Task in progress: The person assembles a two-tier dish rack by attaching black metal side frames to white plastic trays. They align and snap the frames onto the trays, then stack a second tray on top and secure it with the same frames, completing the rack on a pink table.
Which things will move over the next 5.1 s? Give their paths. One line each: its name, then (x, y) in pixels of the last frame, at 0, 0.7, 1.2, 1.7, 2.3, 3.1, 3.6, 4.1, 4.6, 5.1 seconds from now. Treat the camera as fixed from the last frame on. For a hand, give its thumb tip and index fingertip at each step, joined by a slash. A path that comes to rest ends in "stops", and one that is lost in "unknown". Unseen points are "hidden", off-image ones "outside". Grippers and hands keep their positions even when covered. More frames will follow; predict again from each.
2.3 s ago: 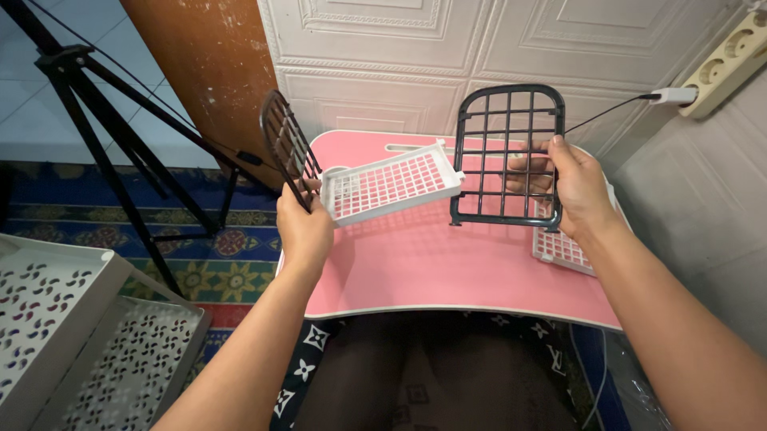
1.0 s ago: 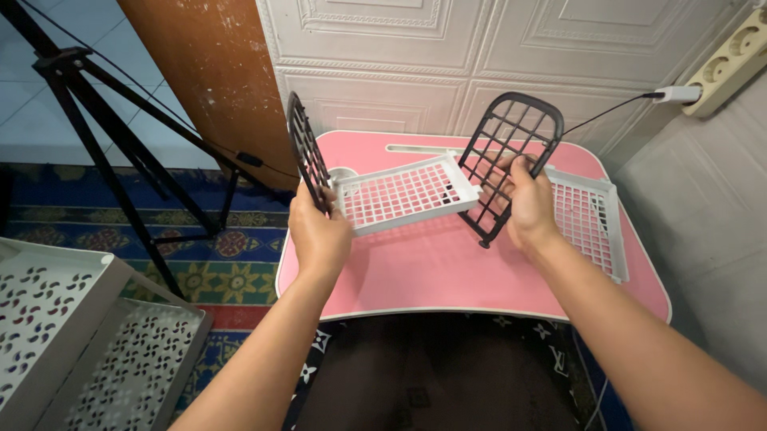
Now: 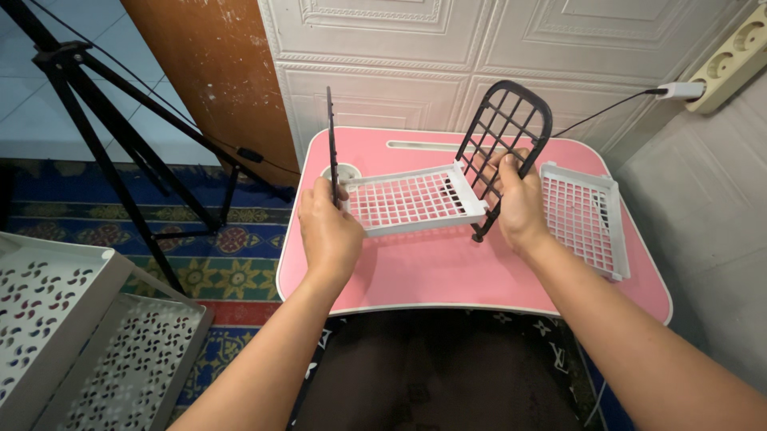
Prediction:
black grid side frame: (332, 153) (336, 148) (347, 151) (336, 166) (356, 148) (364, 150) stops
black grid side frame: (501, 156) (497, 158) (489, 159) (481, 160) (496, 165) (496, 168) (493, 169) (480, 162) (459, 163) (483, 166)
left hand: (340, 216)/(340, 198) (343, 213)/(343, 194) (340, 220)/(339, 192) (341, 232)/(340, 209) (360, 186)/(348, 175) (436, 237)/(439, 210) (463, 249)/(466, 223) (489, 211)/(464, 218) (470, 212)/(457, 222) (469, 228)/(462, 217)
right hand: (509, 155)/(495, 161) (504, 157)/(488, 159) (502, 158)/(476, 166) (461, 208)/(463, 192) (476, 214)/(486, 200) (467, 226)/(475, 205) (484, 224)/(476, 217) (475, 211)/(469, 219) (463, 219)/(458, 220) (469, 224)/(462, 220)

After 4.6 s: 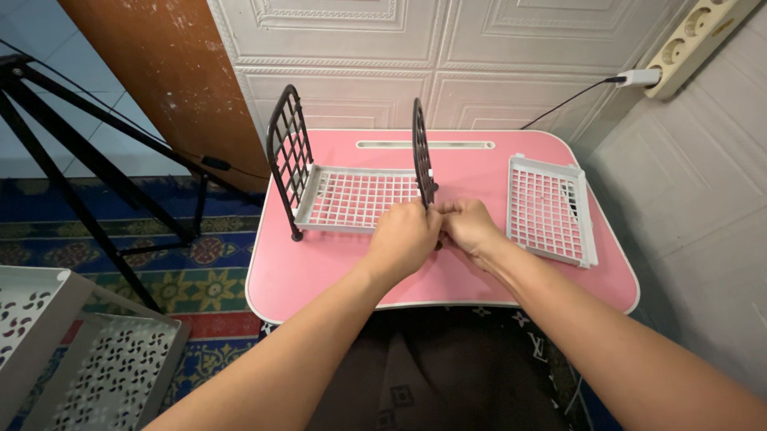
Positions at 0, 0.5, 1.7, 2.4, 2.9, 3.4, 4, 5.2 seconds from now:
black grid side frame: (423, 162) (447, 163) (444, 175) (445, 178) (443, 176) (452, 179) (477, 185) (461, 186)
white plastic grid tray: (360, 200) (366, 196) (365, 197) (366, 199) (364, 201) (368, 206) (378, 207) (372, 209)
left hand: (434, 211)/(424, 221) (434, 227)/(427, 216) (411, 241)/(422, 238) (421, 248)/(420, 242) (400, 248)/(407, 227) (406, 247)/(412, 231) (413, 258)/(420, 234) (401, 257)/(420, 239)
right hand: (430, 217)/(426, 219) (436, 222)/(430, 219) (434, 227)/(425, 223) (450, 203)/(443, 201) (438, 170)/(431, 170) (432, 175)/(429, 171) (454, 175)/(441, 169) (444, 176)/(441, 165)

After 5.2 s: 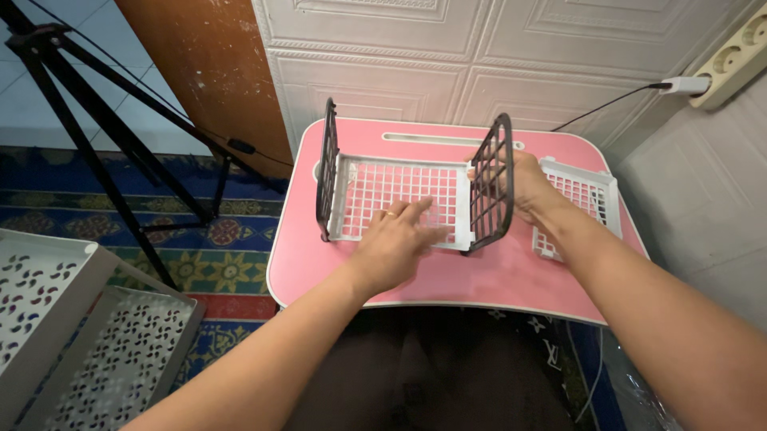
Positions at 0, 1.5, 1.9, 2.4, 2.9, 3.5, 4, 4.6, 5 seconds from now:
black grid side frame: (327, 168) (295, 198) (292, 209) (307, 211) (306, 213) (305, 218) (294, 215) (296, 208) (294, 196)
black grid side frame: (490, 184) (484, 214) (470, 225) (467, 226) (468, 232) (459, 229) (459, 228) (452, 222) (458, 210)
white plastic grid tray: (400, 202) (383, 209) (379, 199) (375, 184) (372, 188) (369, 190) (364, 187) (366, 181) (373, 174)
left hand: (426, 252)/(447, 235) (407, 173)/(428, 166) (441, 176)/(430, 157) (452, 165)/(443, 155) (449, 181)/(446, 161) (446, 168)/(444, 158) (446, 176)/(438, 158) (445, 169)/(442, 150) (445, 153)/(444, 136)
right hand: (474, 173)/(472, 161) (463, 175)/(458, 158) (461, 171)/(456, 153) (471, 171)/(464, 148) (461, 183)/(451, 159) (458, 179)/(450, 161) (456, 175)/(445, 159) (452, 174)/(450, 152) (451, 154)/(453, 118)

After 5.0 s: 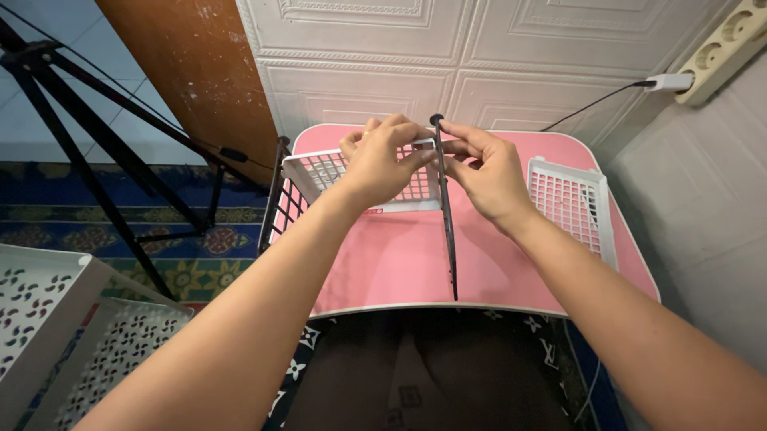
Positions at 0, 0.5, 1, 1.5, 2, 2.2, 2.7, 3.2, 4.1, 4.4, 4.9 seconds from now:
black grid side frame: (279, 204) (273, 205) (291, 218) (294, 223) (290, 224) (279, 227) (279, 224) (286, 212) (319, 136) stops
black grid side frame: (447, 213) (437, 214) (454, 233) (464, 235) (463, 234) (463, 234) (446, 231) (461, 223) (472, 155) (472, 153) (461, 149)
white plastic grid tray: (363, 180) (361, 181) (368, 190) (369, 194) (366, 195) (363, 197) (359, 197) (369, 188) (387, 177) stops
left hand: (432, 158)/(431, 141) (427, 148)/(429, 140) (434, 169)/(443, 160) (439, 171)/(441, 166) (424, 169)/(435, 165) (421, 169)/(432, 169) (425, 167)/(426, 164) (422, 195)/(422, 141) (421, 220)/(434, 208) (411, 221)/(439, 205) (439, 225)/(444, 208)
right hand: (438, 158)/(439, 123) (437, 156)/(432, 128) (459, 168)/(452, 158) (455, 181)/(449, 160) (457, 182)/(448, 161) (452, 182)/(443, 163) (441, 191)/(437, 159) (447, 156)/(442, 163) (475, 141)/(468, 144) (474, 193)/(460, 174) (450, 215)/(450, 176)

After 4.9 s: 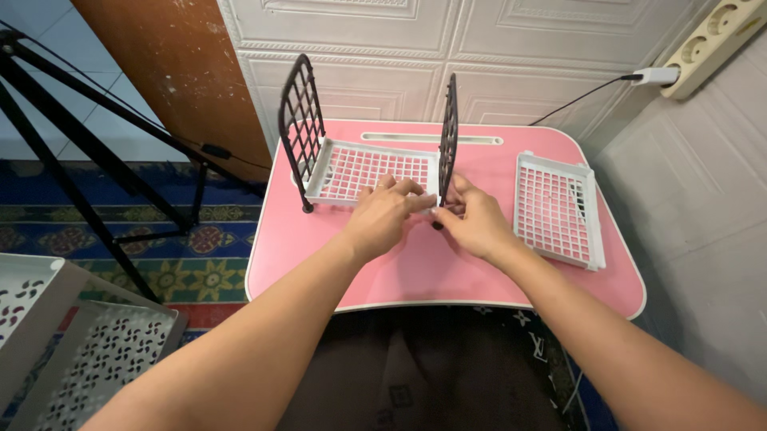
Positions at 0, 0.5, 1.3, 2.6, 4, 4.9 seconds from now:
black grid side frame: (302, 129) (302, 129) (302, 129) (312, 144) (320, 159) (320, 159)
black grid side frame: (448, 144) (454, 146) (449, 145) (462, 145) (474, 136) (460, 139)
white plastic grid tray: (374, 175) (373, 179) (372, 179) (388, 187) stops
white plastic grid tray: (557, 210) (557, 210) (557, 210) (557, 210) (569, 205) (589, 178)
left hand: (428, 221)/(432, 204) (426, 220)/(433, 203) (426, 223)/(432, 205) (321, 204)/(318, 202) (485, 181)/(470, 150) (437, 116)/(449, 145)
right hand: (439, 210)/(438, 171) (444, 205)/(441, 196) (439, 217)/(438, 192) (456, 215)/(459, 204) (583, 223)/(603, 210) (618, 152)/(617, 135)

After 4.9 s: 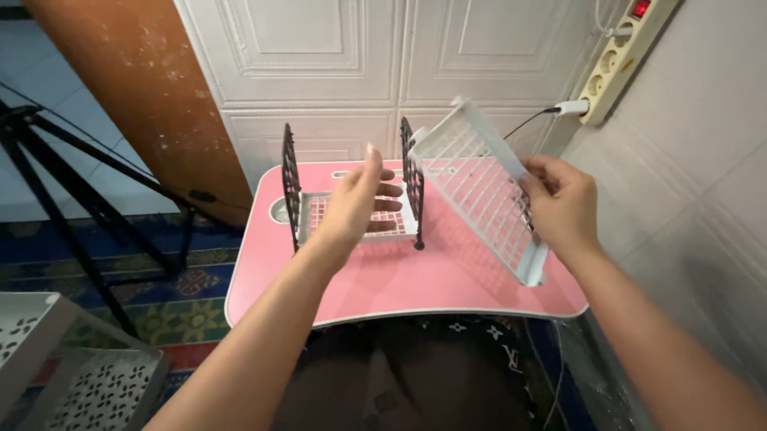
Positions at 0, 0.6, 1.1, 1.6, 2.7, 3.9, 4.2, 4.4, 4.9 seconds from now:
black grid side frame: (291, 186) (291, 186) (291, 186) (291, 186) (273, 195) (262, 186) stops
white plastic grid tray: (482, 192) (334, 210) (310, 180) (326, 161) (319, 185) (337, 167) (336, 167) (337, 170) (330, 169)
left hand: (371, 155)/(391, 178) (257, 171)/(282, 175) (222, 154)/(265, 164) (237, 162)/(263, 157) (278, 205)/(274, 193) (269, 202)/(271, 199) (269, 202)/(270, 196) (268, 203)/(270, 198) (272, 213)/(264, 185)
right hand: (522, 174)/(520, 161) (396, 179)/(407, 153) (381, 182)/(372, 172) (386, 161)/(371, 160) (370, 167)/(354, 166) (383, 165)/(379, 161) (381, 166)/(378, 161) (382, 168)/(377, 161) (351, 165)/(345, 176)

